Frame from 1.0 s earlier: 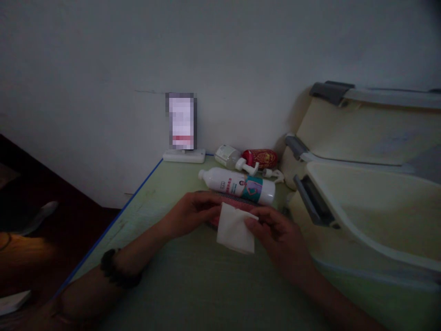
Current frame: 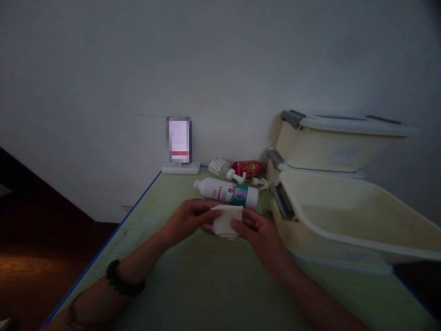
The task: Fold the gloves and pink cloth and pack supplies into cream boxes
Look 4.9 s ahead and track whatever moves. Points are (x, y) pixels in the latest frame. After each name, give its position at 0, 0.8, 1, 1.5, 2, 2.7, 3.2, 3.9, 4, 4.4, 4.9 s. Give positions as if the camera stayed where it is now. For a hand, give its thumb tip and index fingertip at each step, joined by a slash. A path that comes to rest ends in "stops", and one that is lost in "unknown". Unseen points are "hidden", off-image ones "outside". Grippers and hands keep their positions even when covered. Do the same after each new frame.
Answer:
folded white glove: (227, 222) (348, 215) (377, 202) (347, 187) (329, 216) (329, 212) (325, 206) (324, 211) (318, 210) (323, 215) (321, 213)
cream storage box: (348, 219) (348, 219) (348, 219) (330, 218) (340, 235) (347, 239) (346, 239) (350, 237) stops
left hand: (222, 214)/(226, 212) (317, 196)/(304, 199) (342, 186)/(328, 185) (303, 173)/(295, 171) (297, 177)/(301, 171) (297, 181)/(304, 177) (298, 183)/(307, 177) (298, 183)/(305, 177) (298, 182)/(305, 176) (298, 182)/(304, 178) (298, 184)/(304, 181)
right hand: (232, 222)/(227, 211) (355, 207)/(315, 188) (385, 193)/(350, 176) (350, 183)/(334, 183) (331, 213)/(324, 213) (330, 209)/(319, 205) (331, 203)/(320, 200) (328, 205)/(319, 203) (326, 207)/(322, 203) (331, 210)/(332, 208) (330, 210)/(327, 210)

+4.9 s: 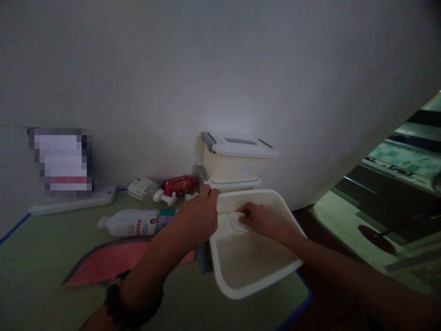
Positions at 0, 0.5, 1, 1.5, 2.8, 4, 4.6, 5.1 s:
pink cloth with gray trim: (122, 259) (122, 259) (122, 259) (122, 259) (132, 267) (137, 266) (136, 254) (134, 252)
cream storage box: (253, 242) (254, 244) (251, 238) (250, 231) (254, 230) stops
left hand: (213, 209)/(219, 203) (213, 209)/(220, 204) (211, 204)/(215, 199) (210, 198)/(212, 199) (124, 248)/(135, 229) (120, 254)/(119, 238) (117, 245)/(118, 230) (113, 236)/(108, 223)
right hand: (243, 218)/(243, 217) (239, 232)/(240, 233) (236, 225)/(234, 225) (235, 225)/(230, 225) (150, 266)/(139, 262) (166, 249)/(160, 240) (159, 251)/(154, 246) (157, 253)/(158, 240)

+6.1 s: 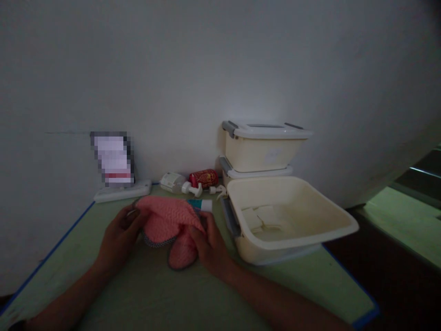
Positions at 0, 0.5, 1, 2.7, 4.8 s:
pink cloth with gray trim: (171, 226) (159, 242) (160, 242) (146, 252) (107, 233)
red roll with gold print: (204, 178) (204, 178) (204, 178) hidden (151, 252)
left hand: (149, 212)/(146, 210) (133, 208)/(140, 214) (136, 212)/(128, 224) (157, 232)/(158, 207) (161, 289)/(134, 211)
right hand: (192, 229)/(192, 217) (184, 240)/(189, 245) (186, 244)/(185, 238) unknown

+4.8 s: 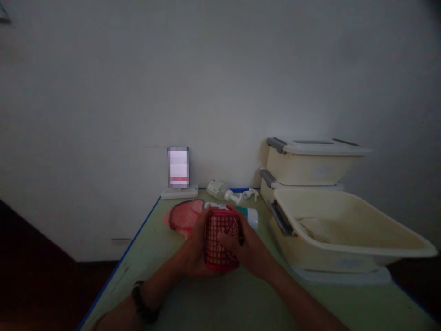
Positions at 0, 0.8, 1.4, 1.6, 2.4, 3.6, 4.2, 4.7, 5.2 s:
folded white glove: (316, 227) (316, 227) (316, 227) (316, 227) (316, 227) (316, 227) (316, 227) (293, 217) (255, 212)
red roll with gold print: (223, 239) (222, 231) (226, 238) (228, 228) (358, 182) (346, 240) (342, 241) (341, 245) (285, 231)
cream storage box: (341, 232) (341, 232) (341, 232) (341, 232) (341, 232) (337, 227) (338, 227) (313, 232) (257, 224)
left hand: (227, 272)/(208, 205) (222, 250)/(212, 206) (219, 279)/(218, 213) (201, 236)/(218, 204) (291, 182)/(283, 175) (296, 208)/(287, 206) (291, 207)/(277, 192) (257, 198)/(251, 186) (204, 205)/(202, 196)
right hand: (222, 238)/(227, 207) (228, 248)/(230, 214) (220, 248)/(221, 216) (217, 251)/(224, 203) (358, 186)/(337, 166) (372, 255)/(333, 233) (346, 232)/(328, 221) (335, 205)/(320, 206) (322, 186)/(298, 180)

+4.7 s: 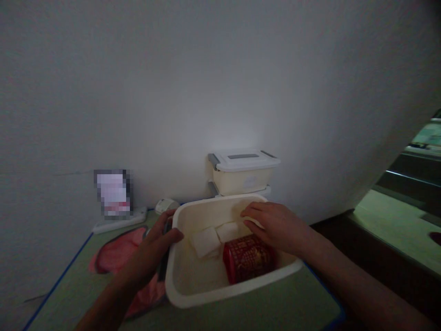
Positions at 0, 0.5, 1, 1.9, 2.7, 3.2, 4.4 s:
folded white glove: (228, 232) (194, 235) (191, 250) (178, 239) stops
red roll with gold print: (249, 258) (209, 255) (203, 266) (178, 255) stops
cream storage box: (231, 250) (182, 255) (182, 262) (167, 245) (167, 248) (167, 247) (133, 249)
white box lid with gray handle: (263, 271) (263, 271) (263, 271) (263, 271) (254, 252) (265, 254) (155, 189)
left hand: (181, 230)/(183, 214) (122, 250)/(132, 233) (113, 252)/(132, 233) (143, 228)/(144, 212) (142, 233)/(150, 212) (145, 232)/(150, 213) (127, 201)/(124, 207)
right hand: (247, 222)/(241, 221) (239, 205)/(228, 198) (233, 218)/(227, 209) (217, 219)/(215, 209) (256, 253)/(242, 247) (272, 251)/(263, 245) (196, 200)/(197, 189)

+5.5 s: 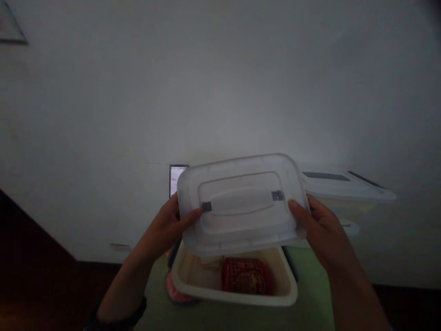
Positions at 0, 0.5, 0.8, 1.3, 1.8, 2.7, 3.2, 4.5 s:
white box lid with gray handle: (243, 203) (237, 209) (237, 209) (238, 215) (236, 217) (236, 218) (241, 205) (241, 201)
right hand: (290, 201)/(282, 194) (281, 207)/(278, 201) (276, 207)/(276, 196) (282, 207)/(275, 201) (273, 215)/(273, 204) (278, 215)/(278, 196) (282, 218)/(278, 208) (316, 194)/(273, 193)

